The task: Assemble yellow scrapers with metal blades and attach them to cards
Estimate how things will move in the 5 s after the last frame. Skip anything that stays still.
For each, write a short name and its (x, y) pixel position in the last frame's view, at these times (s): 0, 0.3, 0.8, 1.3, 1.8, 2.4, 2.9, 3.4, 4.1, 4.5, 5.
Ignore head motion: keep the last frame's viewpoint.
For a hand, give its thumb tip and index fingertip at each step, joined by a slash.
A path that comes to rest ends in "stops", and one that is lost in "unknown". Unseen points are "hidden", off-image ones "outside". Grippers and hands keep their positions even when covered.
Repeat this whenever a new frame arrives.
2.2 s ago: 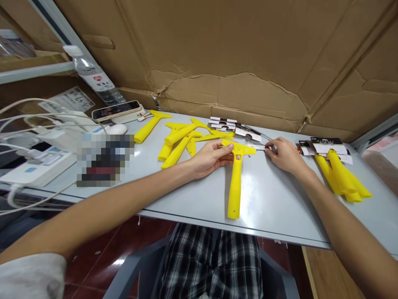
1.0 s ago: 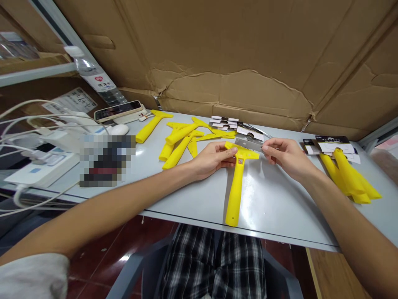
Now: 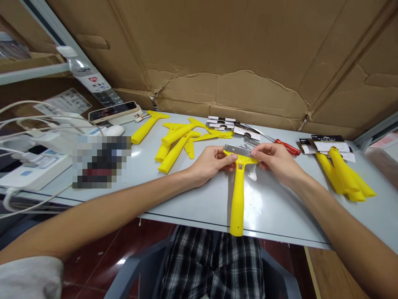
yellow scraper handle: (239, 191) (238, 192) (234, 193) (230, 191) (232, 189) (235, 190) (245, 178) (244, 181) stops
metal scraper blade: (238, 151) (238, 151) (237, 152) (235, 151) (236, 151) (240, 152) (245, 145) (243, 148) stops
left hand: (242, 156)/(238, 160) (242, 157)/(239, 159) (238, 154)/(235, 159) (234, 153)/(232, 157) (232, 150)/(233, 154) (231, 152)/(231, 154) (215, 134)/(217, 131) (209, 141)/(215, 140) (213, 142)/(221, 131) (214, 131)/(210, 125) (217, 130)/(217, 130)
right hand: (248, 154)/(252, 155) (246, 154)/(251, 157) (244, 156)/(249, 158) (246, 156)/(246, 154) (245, 156)/(247, 152) (248, 157)/(248, 152) (256, 152)/(255, 147) (254, 153)/(254, 148) stops

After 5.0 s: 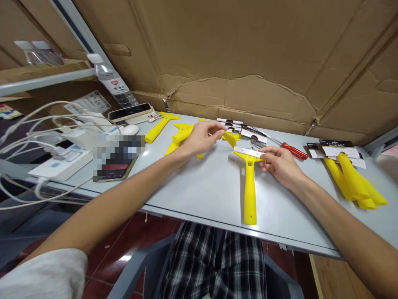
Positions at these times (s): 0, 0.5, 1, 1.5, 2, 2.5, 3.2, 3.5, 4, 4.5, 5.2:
yellow clamp plate: (230, 139) (221, 144) (238, 147) (243, 156) (245, 154) (247, 150) (245, 149) (247, 152) (247, 153) stops
left hand: (226, 132)/(226, 132) (226, 138)/(225, 123) (233, 141)/(230, 140) (234, 146)/(234, 140) (233, 145)/(233, 143) (236, 144)/(229, 140) (233, 141)/(232, 141) (235, 144)/(233, 143) (236, 146)/(234, 147) (236, 146)/(235, 146) (236, 150)/(236, 148)

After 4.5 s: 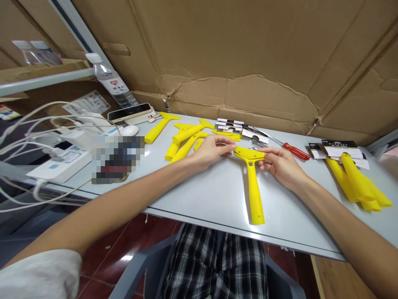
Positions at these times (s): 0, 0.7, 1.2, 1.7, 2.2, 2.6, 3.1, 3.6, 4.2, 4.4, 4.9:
yellow scraper handle: (253, 184) (253, 185) (253, 185) (250, 186) (250, 188) (250, 185) (251, 186) (252, 186) (262, 170) stops
metal scraper blade: hidden hidden (250, 151) (249, 150) (249, 151) (249, 150) (249, 149) (250, 150) (264, 135) (263, 135) (261, 137)
yellow clamp plate: (249, 154) (250, 155) (249, 156) (249, 156) (248, 157) (248, 155) (248, 155) (249, 156) (263, 141) (262, 141) (260, 144)
left hand: (237, 147)/(236, 147) (237, 150)/(237, 148) (237, 150)/(236, 147) (238, 152)/(237, 156) (239, 153)/(238, 156) (238, 152)/(237, 154) (238, 152)/(237, 154) (239, 153)/(238, 154) (232, 151)/(236, 147) (238, 162)/(245, 155) (239, 158)/(242, 157)
right hand: (261, 157)/(257, 151) (263, 154)/(257, 151) (258, 157)/(256, 152) (259, 156)/(258, 150) (258, 160)/(259, 150) (258, 158)/(260, 149) (259, 158)/(260, 149) (258, 158)/(261, 148) (276, 146)/(277, 137) (274, 147)/(276, 138) (272, 149)/(274, 140)

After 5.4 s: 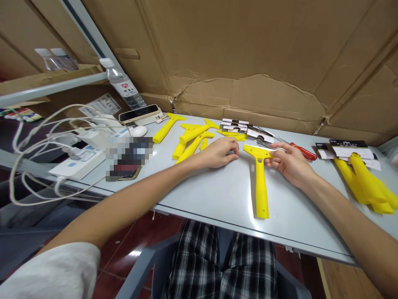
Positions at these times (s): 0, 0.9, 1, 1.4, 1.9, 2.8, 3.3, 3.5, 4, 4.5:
yellow scraper handle: (261, 179) (256, 185) (256, 185) (257, 185) (257, 185) (256, 185) (251, 180) (245, 171) (240, 159) (240, 160)
left hand: (238, 155)/(237, 157) (245, 151)/(247, 152) (243, 149)/(246, 149) (245, 158)/(248, 150) (245, 156)/(248, 155) (244, 156)/(248, 156) (243, 149)/(245, 138) (248, 152)/(244, 135) (240, 165)/(252, 139) (242, 164)/(250, 145)
right hand: (269, 154)/(270, 146) (264, 157)/(266, 149) (264, 157)/(266, 149) (264, 157)/(266, 149) (264, 157)/(266, 149) (264, 157)/(266, 149) (265, 158)/(266, 149) (266, 156)/(270, 150) (260, 161)/(260, 146) (258, 163)/(257, 148)

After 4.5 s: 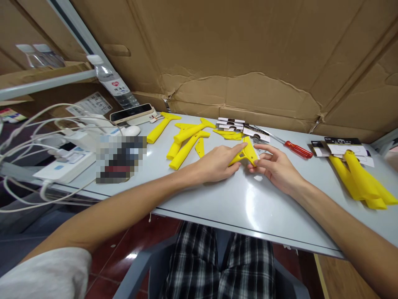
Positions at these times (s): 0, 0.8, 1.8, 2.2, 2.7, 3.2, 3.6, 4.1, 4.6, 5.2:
yellow scraper handle: (236, 159) (236, 159) (237, 158) (237, 158) (236, 156) (240, 162) (240, 162) (239, 162) (227, 166) (224, 161)
metal scraper blade: (255, 149) (255, 149) (254, 150) (254, 151) (251, 148) (256, 152) (256, 153) (255, 153) (255, 145) (253, 138)
yellow clamp plate: (251, 151) (251, 151) (249, 152) (249, 152) (247, 151) (251, 156) (251, 156) (250, 157) (252, 149) (249, 143)
left hand: (238, 163)/(246, 143) (237, 163)/(244, 142) (236, 163)/(245, 145) (237, 163)/(246, 145) (230, 161)/(242, 143) (234, 166)/(246, 147) (236, 166)/(247, 148) (235, 165)/(244, 148) (246, 165)/(249, 153) (240, 157)/(236, 156)
right hand: (254, 162)/(254, 147) (253, 162)/(253, 147) (251, 164)/(253, 148) (251, 165)/(253, 149) (252, 160)/(252, 150) (251, 160)/(249, 157) (251, 161)/(249, 157) (250, 159)/(249, 157) (267, 146)/(266, 146) (261, 158)/(257, 158)

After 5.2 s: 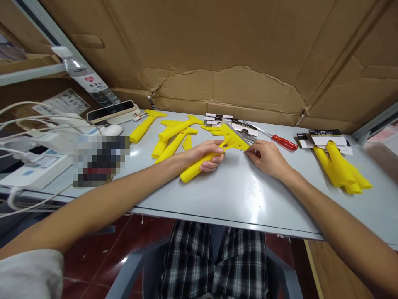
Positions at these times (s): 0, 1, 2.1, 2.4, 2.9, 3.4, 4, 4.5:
metal scraper blade: (238, 133) (236, 132) (238, 135) (238, 135) (237, 133) (231, 128) (230, 126) (228, 126)
yellow clamp plate: (234, 138) (233, 137) (235, 139) (234, 139) (234, 136) (229, 132) (229, 131) (226, 131)
small metal screw: hidden (245, 145) (243, 148) (242, 148) (241, 143) (237, 137) (236, 137) (233, 134)
red-handled screwdriver: (277, 139) (277, 139) (277, 139) (277, 139) (277, 139) (275, 139) (285, 131) (304, 119)
left hand: (226, 153)/(223, 151) (226, 150)/(222, 151) (231, 155)/(228, 153) (232, 155)/(228, 154) (229, 150)/(226, 149) (224, 143)/(220, 145) stops
right hand: (250, 153)/(245, 153) (247, 144)/(245, 146) (245, 149)/(244, 151) (244, 149)/(245, 151) (251, 139)/(251, 144) (280, 132)/(283, 129) (284, 133)/(288, 132) (324, 100)/(334, 109)

